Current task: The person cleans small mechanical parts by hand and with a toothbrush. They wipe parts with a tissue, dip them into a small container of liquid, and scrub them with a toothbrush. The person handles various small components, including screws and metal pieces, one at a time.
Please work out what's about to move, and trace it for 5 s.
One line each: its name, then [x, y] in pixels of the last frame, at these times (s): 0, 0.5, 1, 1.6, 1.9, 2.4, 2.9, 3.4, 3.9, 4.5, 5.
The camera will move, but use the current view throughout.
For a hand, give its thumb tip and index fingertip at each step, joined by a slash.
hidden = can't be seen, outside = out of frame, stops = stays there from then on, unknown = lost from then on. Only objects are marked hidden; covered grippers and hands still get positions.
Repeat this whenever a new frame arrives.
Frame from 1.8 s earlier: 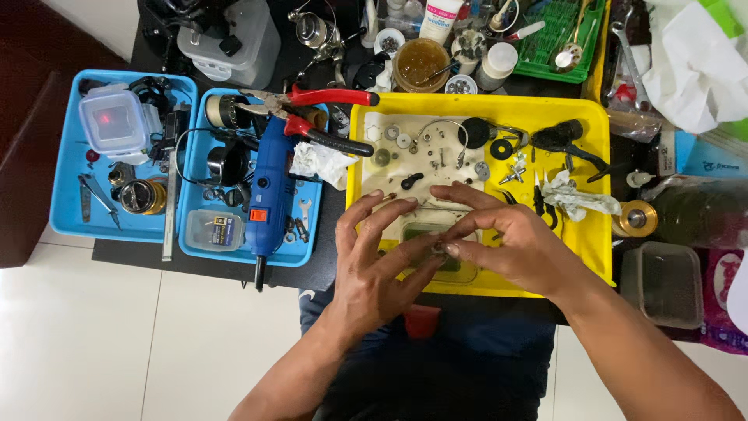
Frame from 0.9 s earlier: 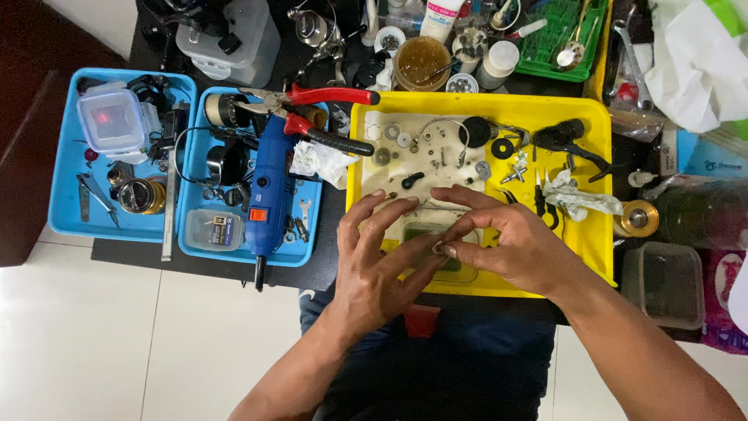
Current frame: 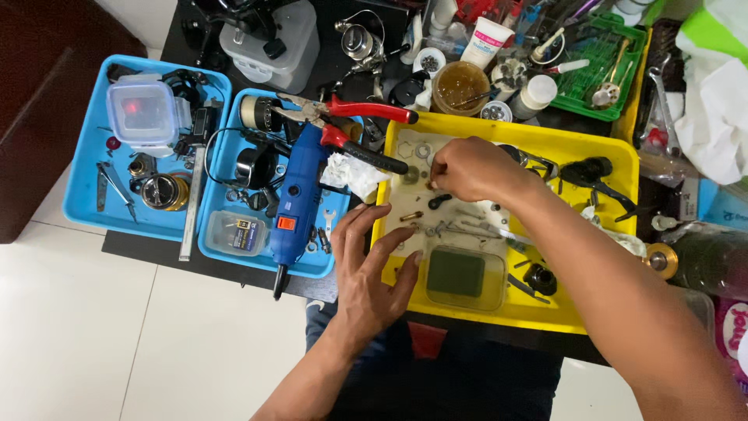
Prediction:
crumpled stained tissue: [619, 240] [619, 240] [619, 240] [619, 240] [602, 233] [563, 308] [532, 317] [542, 317] [551, 314] [545, 319] hidden
left hand: [416, 250]/[411, 231] [420, 247]/[417, 228] [445, 247]/[429, 252] [463, 276]/[458, 260] [457, 273]/[453, 259] [554, 326]/[564, 277] [518, 322]/[499, 305] [510, 326]/[498, 307] [522, 310]/[523, 306] [512, 309]/[514, 297] [460, 289]/[459, 269]
right hand: [434, 183]/[440, 185] [445, 178]/[449, 184] [487, 276]/[496, 269] [496, 283]/[514, 268] [604, 257]/[624, 243] [539, 341]/[547, 342] [520, 326]/[521, 303] [535, 341]/[540, 326] [506, 333]/[519, 325] [537, 320]/[524, 307] [546, 206]/[522, 178]

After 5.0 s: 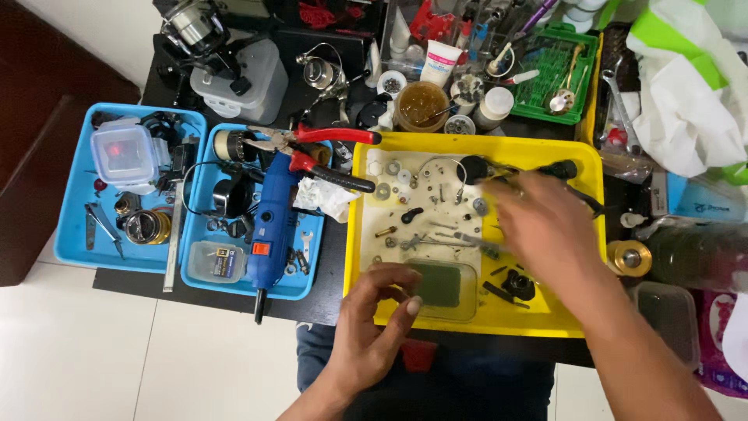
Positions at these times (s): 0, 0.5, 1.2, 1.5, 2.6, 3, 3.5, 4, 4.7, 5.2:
curved metal bail wire: [448, 159] [450, 151] [444, 254] [439, 245] [444, 308] [444, 304] [436, 308] [445, 317] [384, 293] [400, 276]
yellow-green toothbrush: [568, 300] [568, 300] [568, 300] [568, 300] [568, 300] [568, 300] [568, 300] [568, 300] [568, 300] [555, 291]
left hand: [414, 300]/[413, 280] [382, 300]/[388, 289] [428, 317]/[426, 287] [422, 327]/[407, 305] [394, 299]/[402, 277] [394, 288]/[406, 267] [407, 305]/[388, 267] [441, 340]/[396, 276] [371, 300]/[386, 297] [389, 274]/[400, 285]
right hand: [507, 212]/[480, 187] [483, 206]/[470, 201] [434, 312]/[422, 292] [430, 316]/[421, 301] [462, 345]/[460, 318] [439, 341]/[444, 322] [448, 300]/[440, 313] [470, 319]/[450, 305] [479, 296]/[462, 285] [533, 262]/[538, 265]

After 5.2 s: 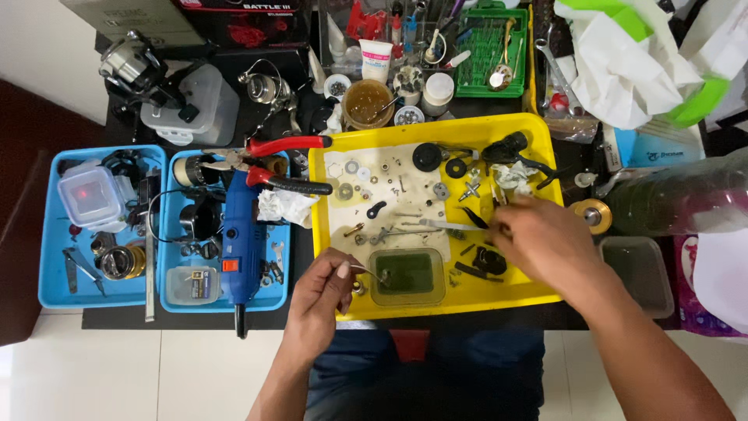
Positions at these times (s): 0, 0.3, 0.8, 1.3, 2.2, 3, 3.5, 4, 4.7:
curved metal bail wire: [359, 268] [366, 255] [363, 260] [379, 261] [389, 262] [385, 269] hidden hidden [376, 276]
yellow-green toothbrush: [515, 260] [508, 256] [447, 272] [425, 281] [430, 279] [432, 286] [422, 287] [421, 281] [420, 290]
left hand: [344, 267]/[359, 276] [356, 255]/[356, 270] [376, 262]/[377, 262] [379, 265]/[380, 261] [384, 263]/[384, 260] [379, 268]/[380, 266] [381, 286]/[386, 292] [384, 292]/[394, 294] [388, 286]/[388, 291]
right hand: [492, 235]/[499, 236] [514, 266]/[523, 258] [488, 298]/[468, 272] [435, 297]/[433, 291] [449, 308]/[442, 292] [453, 304]/[440, 291] [445, 300]/[431, 288] [450, 297]/[437, 284] [451, 311]/[428, 292]

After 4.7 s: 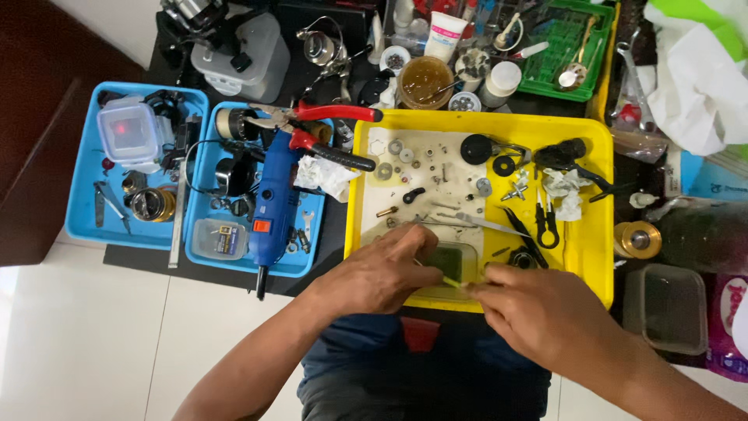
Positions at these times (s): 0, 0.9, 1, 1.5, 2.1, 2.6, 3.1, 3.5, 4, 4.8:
curved metal bail wire: [418, 263] [417, 260] [420, 263] [425, 262] [439, 271] [428, 257] [431, 263] [421, 249] [421, 254] [423, 259]
yellow-green toothbrush: [460, 285] [465, 279] [464, 286] [494, 275] [496, 278] [475, 281] [474, 281] [467, 284] stops
left hand: [429, 275]/[429, 281] [429, 278]/[433, 280] [428, 280]/[442, 279] [419, 259]/[424, 259] [423, 269]/[431, 261] [422, 268]/[418, 270] [420, 270]/[407, 276] [414, 255]/[413, 259] [416, 262]/[396, 281] [419, 265]/[397, 286]
right hand: [486, 311]/[464, 288] [489, 300]/[473, 286] [486, 310]/[467, 292] [523, 296]/[498, 276] [518, 300]/[497, 279] [486, 302]/[480, 288] [485, 304]/[478, 281] [486, 311]/[468, 284] [484, 315]/[465, 292] [491, 313]/[468, 287]

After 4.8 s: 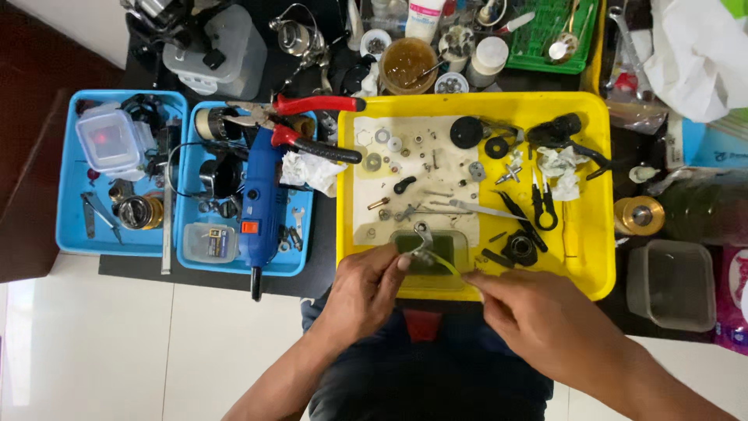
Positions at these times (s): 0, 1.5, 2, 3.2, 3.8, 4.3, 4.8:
curved metal bail wire: [410, 253] [413, 257] [415, 260] [411, 258] [416, 264] [418, 267] [356, 262]
left hand: [405, 259]/[385, 282] [408, 264]/[385, 286] [412, 265]/[392, 286] [411, 266]/[392, 289] [414, 271]/[396, 291] [416, 275]/[398, 295] [328, 246]/[336, 273]
right hand: [485, 303]/[461, 277] [490, 297]/[463, 275] [483, 300]/[459, 277] [489, 290]/[464, 269] [496, 290]/[468, 274] [496, 290]/[469, 270] [481, 299]/[472, 277]

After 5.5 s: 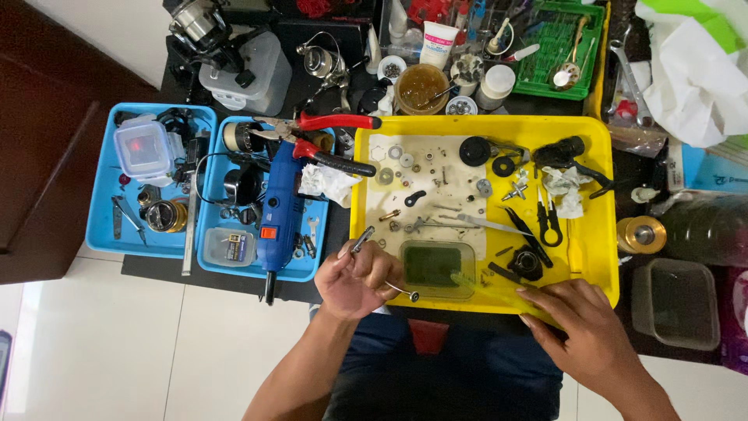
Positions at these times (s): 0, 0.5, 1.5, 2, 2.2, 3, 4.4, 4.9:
curved metal bail wire: [376, 276] [381, 272] [446, 261] [456, 250] [456, 244] [488, 148] [496, 146] [496, 146]
yellow-green toothbrush: [512, 299] [513, 299] hidden hidden hidden [539, 310] stops
left hand: [347, 253]/[356, 277] [353, 245]/[359, 274] [433, 276]/[435, 267] [434, 273]/[436, 255] [406, 262]/[410, 237] [424, 269]/[425, 249] [427, 255]/[433, 245] [431, 242]/[433, 229]
right hand: [524, 319]/[520, 289] [528, 325]/[527, 286] [474, 275]/[473, 264] [487, 265]/[489, 260] [489, 260]/[486, 272] [507, 160]/[503, 175] [552, 206]/[547, 193] [545, 236]/[536, 230]

